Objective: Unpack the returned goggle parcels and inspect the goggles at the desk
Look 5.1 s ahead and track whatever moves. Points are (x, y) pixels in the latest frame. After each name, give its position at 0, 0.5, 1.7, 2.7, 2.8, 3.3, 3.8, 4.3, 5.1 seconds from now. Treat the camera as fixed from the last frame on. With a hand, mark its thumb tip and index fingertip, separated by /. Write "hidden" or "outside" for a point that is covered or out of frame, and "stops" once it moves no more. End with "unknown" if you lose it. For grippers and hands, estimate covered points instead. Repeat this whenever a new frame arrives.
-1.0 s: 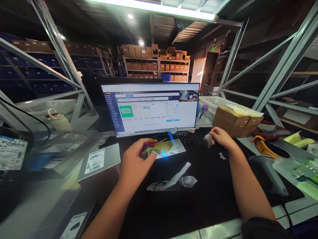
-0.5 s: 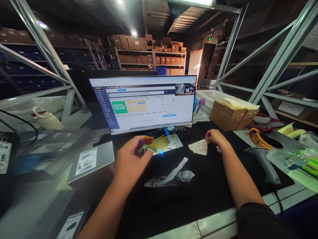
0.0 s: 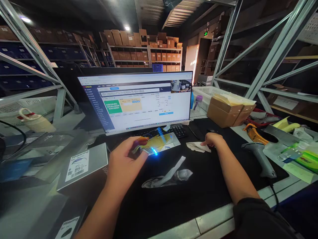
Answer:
yellow-tinted goggles: (152, 144) (151, 144) (161, 144) (156, 146) (155, 147) (159, 147) (151, 144) (147, 145) (148, 149)
beige cleaning cloth: (199, 147) (200, 141) (159, 159) (169, 154) (168, 157) (172, 162) (174, 158) (152, 147) (156, 132)
left hand: (143, 149)/(146, 139) (142, 149)/(145, 139) (160, 155)/(156, 140) (150, 154)/(152, 135) (150, 154)/(152, 136) (152, 160)/(160, 139) (140, 153)/(145, 136) (143, 151)/(150, 139) (145, 152)/(150, 135)
right hand: (200, 141)/(205, 144) (198, 126)/(206, 130) (165, 159)/(167, 161) (172, 153)/(179, 148) (171, 155)/(176, 151) (171, 139)/(183, 141) (175, 142)/(190, 140) (155, 168)/(133, 162) (162, 153)/(144, 144)

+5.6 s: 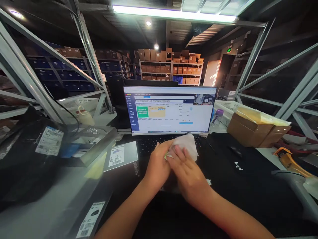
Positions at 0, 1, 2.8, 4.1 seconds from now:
yellow-tinted goggles: (175, 151) (178, 148) (194, 153) (187, 151)
beige cleaning cloth: (186, 145) (182, 166) (202, 161) (199, 161)
left hand: (174, 151)/(179, 141) (177, 151)/(173, 135) (185, 161)/(184, 143) (178, 156)/(178, 137)
right hand: (184, 164)/(171, 151) (188, 168)/(179, 146) (201, 145)/(192, 145) (204, 154)/(198, 146)

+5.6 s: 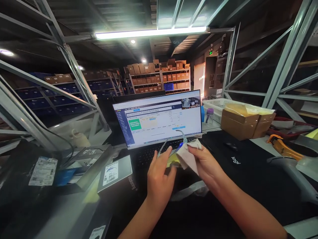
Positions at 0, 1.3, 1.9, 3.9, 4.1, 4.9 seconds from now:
yellow-tinted goggles: (176, 155) (179, 168) (176, 169) hidden hidden (176, 162)
beige cleaning cloth: (189, 155) (197, 161) (192, 169) (222, 152) stops
left hand: (171, 164)/(172, 148) (167, 172)/(179, 157) (172, 169)/(178, 164) unknown
right hand: (185, 147)/(187, 143) (194, 165)/(197, 165) (186, 174)/(192, 176) unknown

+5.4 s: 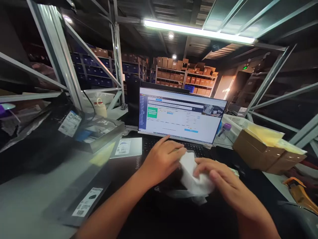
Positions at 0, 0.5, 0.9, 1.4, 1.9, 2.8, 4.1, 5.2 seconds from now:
yellow-tinted goggles: (178, 166) (186, 170) (192, 173) (189, 173) (188, 163) (203, 155) (200, 154) (197, 153)
white tissue wipe: (194, 175) (190, 183) (205, 186) (203, 185) (201, 183) (207, 179) (194, 167) (195, 167)
left hand: (180, 157)/(187, 152) (188, 163)/(193, 161) (186, 164)/(195, 161) (183, 163)/(192, 159) (186, 161)/(192, 147) (187, 175)/(200, 163) (191, 164)/(190, 163) (189, 162)/(190, 160)
right hand: (203, 171)/(196, 177) (192, 177)/(200, 181) (205, 182)/(212, 189) (203, 179)/(210, 185) (204, 166)/(212, 174) (208, 163)/(222, 176) (193, 164)/(204, 176) (197, 161)/(206, 169)

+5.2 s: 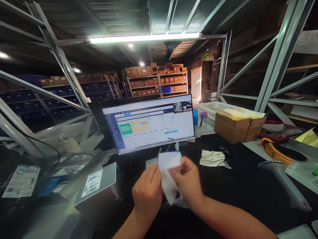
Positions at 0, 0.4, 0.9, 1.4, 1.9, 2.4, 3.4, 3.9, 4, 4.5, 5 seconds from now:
yellow-tinted goggles: (169, 158) (171, 163) (167, 164) (167, 164) (167, 162) (161, 168) (175, 167) (177, 164) (173, 162) (172, 169) (170, 169)
white tissue wipe: (169, 174) (183, 164) (172, 144) (166, 147) (168, 147) (192, 154) hidden hidden (178, 162) (165, 163) (164, 167)
left hand: (163, 171)/(163, 168) (168, 173)/(168, 170) (165, 173)/(164, 172) (164, 171)/(163, 169) (166, 170)/(164, 169) (162, 177)/(157, 172) (174, 182)/(171, 182) (171, 180)/(169, 181) (169, 178)/(167, 179) (169, 180)/(166, 181) (170, 179)/(166, 181)
right hand: (169, 168)/(180, 171) (181, 153)/(190, 153) (183, 161)/(171, 152) (176, 166)/(166, 147) (180, 161)/(167, 148) (195, 153)/(191, 144) unknown

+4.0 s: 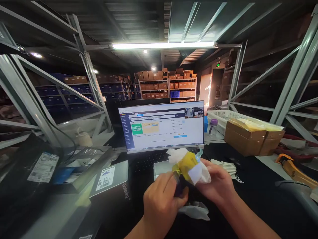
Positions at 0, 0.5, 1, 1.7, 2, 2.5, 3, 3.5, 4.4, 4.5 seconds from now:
yellow-tinted goggles: (187, 167) (186, 174) (184, 174) (188, 166) (182, 171) (179, 173) (180, 171) (186, 177) (186, 173) (176, 168)
white tissue wipe: (194, 168) (179, 167) (179, 170) (187, 162) (181, 170) (182, 177) (186, 179) (185, 174) (202, 179) (204, 177)
left hand: (182, 183)/(180, 183) (182, 185)/(180, 185) (183, 184)/(179, 186) (184, 181)/(181, 181) (182, 180)/(178, 180) (185, 180)/(174, 178) (182, 179)/(174, 179) (185, 188)/(180, 190) (183, 185)/(176, 183) (176, 178)/(171, 179)
right hand: (201, 165)/(191, 170) (189, 177)/(185, 175) (183, 178)/(183, 174) (193, 165)/(191, 161) (184, 177)/(184, 171) (183, 180)/(184, 178) (186, 182)/(185, 180) (186, 179)/(187, 175) (200, 177)/(198, 177) (206, 170)/(203, 171)

